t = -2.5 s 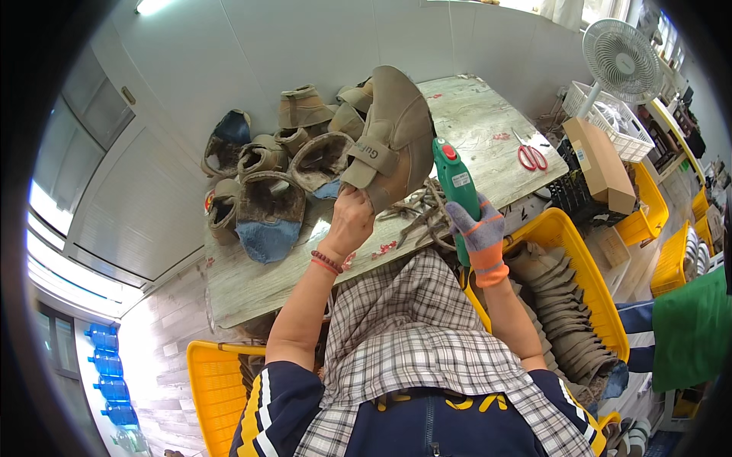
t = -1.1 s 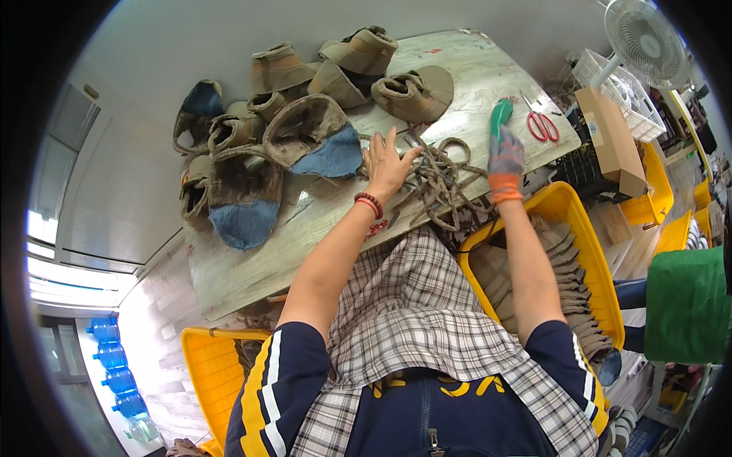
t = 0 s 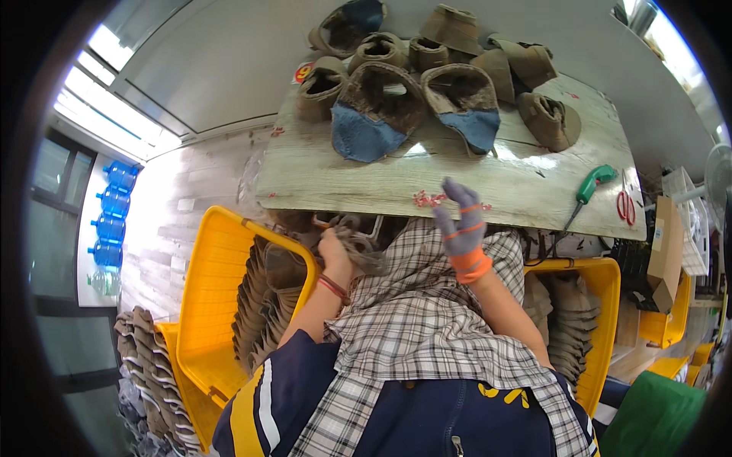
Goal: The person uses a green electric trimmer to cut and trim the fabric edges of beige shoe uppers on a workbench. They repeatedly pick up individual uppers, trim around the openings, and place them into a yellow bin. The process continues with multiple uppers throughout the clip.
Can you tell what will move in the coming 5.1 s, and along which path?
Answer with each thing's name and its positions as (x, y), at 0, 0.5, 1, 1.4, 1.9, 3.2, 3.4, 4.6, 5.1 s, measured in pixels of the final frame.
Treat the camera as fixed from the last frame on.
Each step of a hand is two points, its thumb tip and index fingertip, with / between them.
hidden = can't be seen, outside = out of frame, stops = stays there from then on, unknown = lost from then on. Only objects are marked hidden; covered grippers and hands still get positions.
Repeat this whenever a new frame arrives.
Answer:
stack of nested beige shoe uppers: (535, 306) (535, 306) (511, 357) (507, 361) (516, 367) (518, 370) (516, 374) (621, 300) (557, 73)
left hand: (332, 226)/(343, 224) (341, 226)/(341, 233) (432, 238)/(444, 238) (530, 293)/(531, 277) (525, 284)/(516, 265) (550, 310)/(539, 309) (538, 315)/(536, 317) (561, 263)/(595, 227) (356, 108)/(377, 61)
right hand: (441, 206)/(449, 184) (570, 238)/(579, 226) (543, 343)/(545, 350) (529, 415)/(536, 422) (518, 417)/(515, 433) (517, 414)/(508, 427) (499, 429)/(496, 417) (609, 429)/(614, 420) (660, 177)/(652, 168)

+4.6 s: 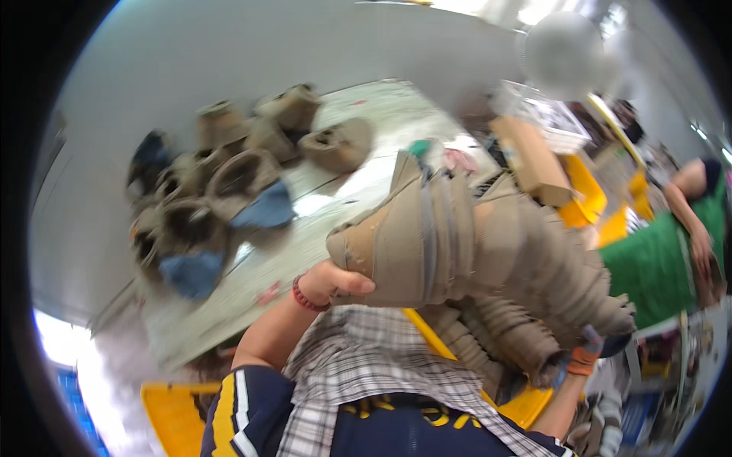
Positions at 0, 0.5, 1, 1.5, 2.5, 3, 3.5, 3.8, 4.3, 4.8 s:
green electric trimmer: (420, 151) (420, 151) (420, 151) (411, 160) (390, 214) (351, 259) (364, 265) (357, 267) (342, 265) (337, 257)
stack of nested beige shoe uppers: (498, 240) (302, 115) (288, 122) (239, 146) (280, 135) stops
beige shoe upper: hidden hidden hidden (175, 228) (88, 298) (199, 225) (242, 216) (248, 216) (239, 202) (247, 172)
left hand: (367, 289)/(392, 227) (163, 270)/(158, 218) (176, 237)/(175, 222) (172, 239)/(172, 225) (68, 325)/(65, 304) (149, 239)/(151, 226) (190, 223)/(195, 211) (200, 214)/(210, 201) (201, 215)/(216, 186) (271, 232)/(269, 213)
right hand: (589, 327)/(587, 318) (463, 114)/(451, 112) (394, 110)/(411, 119) (409, 168)/(418, 166) (397, 198)/(399, 207) (367, 256)/(383, 213) (379, 268)/(390, 223) (372, 272)/(383, 226) (357, 275)/(363, 224) (351, 267)/(359, 219)

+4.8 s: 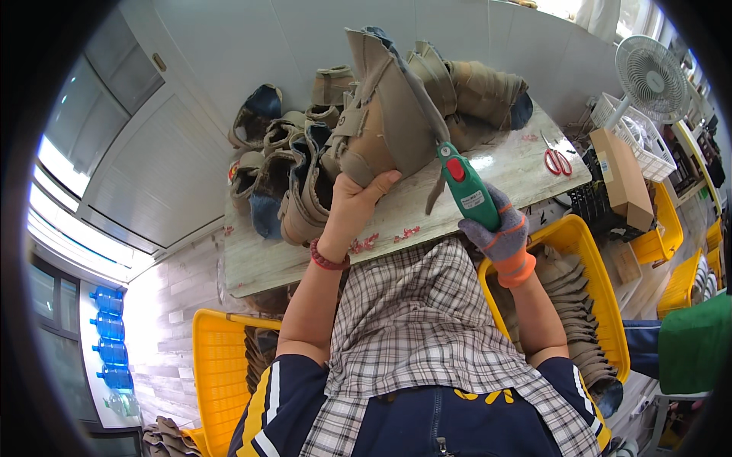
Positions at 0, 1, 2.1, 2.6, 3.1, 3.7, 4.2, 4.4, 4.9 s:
green electric trimmer: (468, 191) (509, 166) (436, 224) (464, 217) (464, 215) (457, 212) (442, 196) (443, 188) (449, 180)
beige shoe upper: (387, 114) (341, 99) (297, 109) stops
nested pair of beige shoe uppers: (307, 194) hidden (263, 199) (316, 170) (335, 168) (338, 157) (333, 143) (338, 141) (340, 131)
left hand: (393, 175)/(394, 160) (346, 149)/(337, 134) (194, 212)/(208, 197) (236, 182)/(250, 166) (257, 175)/(265, 163) (264, 173)/(273, 154) (305, 198)/(299, 159) (327, 207)/(324, 183) (343, 232)/(352, 214)
right hand: (460, 226)/(475, 184) (498, 179)/(503, 176) (434, 248)/(447, 206) (464, 237)/(485, 198) (459, 237)/(482, 196) (449, 237)/(474, 191) (432, 236)/(450, 184) (430, 229)/(448, 180) (435, 220)/(452, 188)

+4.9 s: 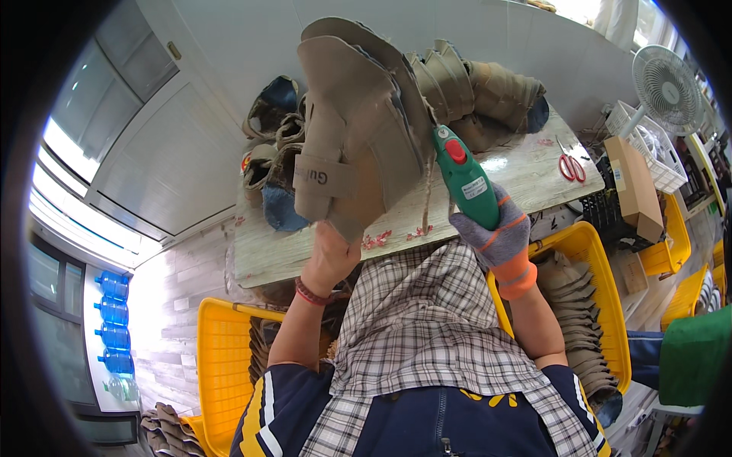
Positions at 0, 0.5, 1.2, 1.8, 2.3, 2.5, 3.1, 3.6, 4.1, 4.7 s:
green electric trimmer: (467, 181) (505, 173) (479, 185) (477, 199) (471, 194) (466, 193) (456, 187) (462, 174) (503, 182) (476, 192)
nested pair of beige shoe uppers: (360, 126) (330, 88) (359, 67) stops
beige shoe upper: hidden hidden (330, 109) (365, 133) (375, 126) (372, 121) (371, 123) (368, 124) (320, 53) (266, 106)
beige shoe upper: hidden hidden hidden hidden hidden hidden hidden hidden (360, 152) (339, 132)
left hand: (357, 227)/(367, 209) (327, 146)/(317, 128) (261, 98)/(276, 88) (305, 120)/(324, 111) (318, 119)/(336, 101) (325, 127)/(342, 105) (368, 177)/(370, 158) (367, 211)/(383, 195) (322, 77)/(295, 62) (333, 155)/(333, 138)
right hand: (451, 220)/(469, 189) (487, 200)/(497, 183) (472, 208)/(496, 171) (473, 219)/(495, 180) (461, 219)/(488, 178) (455, 223)/(482, 180) (442, 223)/(463, 181) (448, 211)/(466, 181) (488, 204)/(500, 188) (467, 217)/(480, 195)

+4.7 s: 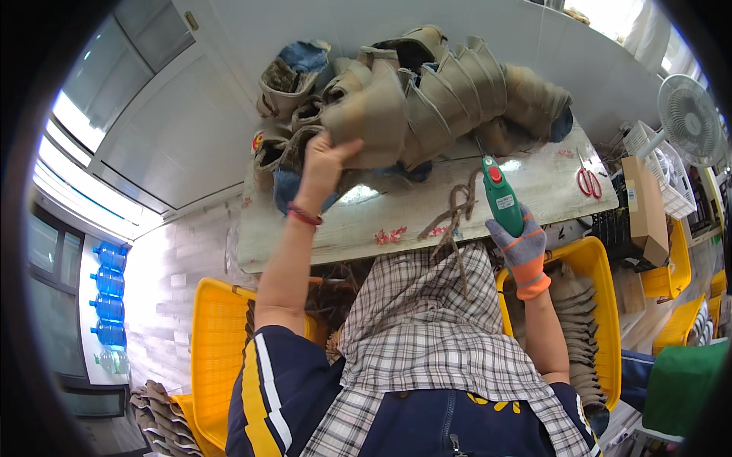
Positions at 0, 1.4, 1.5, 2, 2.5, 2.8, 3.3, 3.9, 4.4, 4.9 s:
green electric trimmer: (502, 200) (455, 218) (453, 218) (448, 209) (461, 190) (465, 184) (522, 193) (512, 205) (491, 205) (479, 210)
stack of nested beige shoe uppers: (469, 89) (469, 89) (469, 89) (469, 89) (469, 89) (469, 89) (469, 89) (468, 100) (455, 120) (455, 120)
beige shoe upper: (368, 120) (360, 164) (355, 162) (346, 156) (368, 134) (384, 156) (371, 49) (348, 61) stops
beige shoe upper: hidden hidden hidden hidden hidden hidden (415, 141) (412, 141) (376, 173) (314, 135)
left hand: (359, 143)/(360, 125) (298, 150)/(314, 133) (296, 156)/(311, 133) (326, 184)/(318, 146) (375, 207)/(383, 191) (368, 228)/(387, 211) (362, 89)/(342, 79) (404, 145)/(398, 137) (347, 152)/(354, 146) (252, 136)/(268, 122)
right hand: (490, 224)/(505, 203) (450, 242)/(474, 201) (447, 244)/(472, 202) (438, 246)/(461, 194) (448, 231)/(469, 189) (453, 227)/(469, 188) (507, 217)/(520, 199) (498, 230)/(510, 213) (480, 229)/(497, 205) (471, 229)/(497, 195)

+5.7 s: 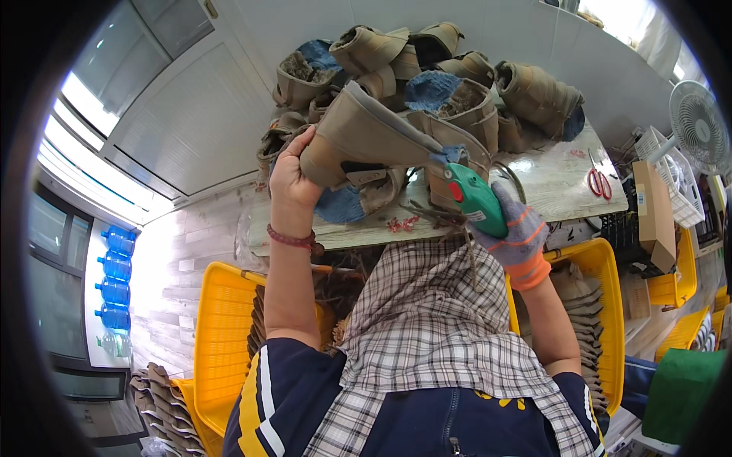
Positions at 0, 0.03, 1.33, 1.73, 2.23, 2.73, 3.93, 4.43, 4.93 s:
green electric trimmer: (476, 202) (476, 201) (464, 182) (470, 169) (464, 204) (499, 194) (529, 198) (475, 197) (474, 196)
beige shoe upper: (364, 137) (363, 137) (369, 126) (384, 139) (362, 144) (376, 54) (424, 70) stops
beige shoe upper: (452, 177) (452, 177) (452, 177) (452, 177) (452, 177) (452, 177) (421, 133) (317, 129) (342, 135)
left hand: (303, 131)/(317, 120) (305, 131)/(319, 120) (384, 194)/(385, 179) (370, 220)/(388, 202) (329, 167)/(327, 142) (356, 59)/(353, 44) (386, 136)/(394, 113) (243, 126)/(253, 117) (274, 125)/(285, 117)
right hand: (475, 222)/(498, 184) (474, 222)/(497, 183) (453, 224)/(473, 173) (457, 208)/(474, 172) (461, 231)/(479, 191) (484, 220)/(506, 186) (512, 223)/(530, 204) (472, 220)/(495, 183) (475, 216)/(498, 177)

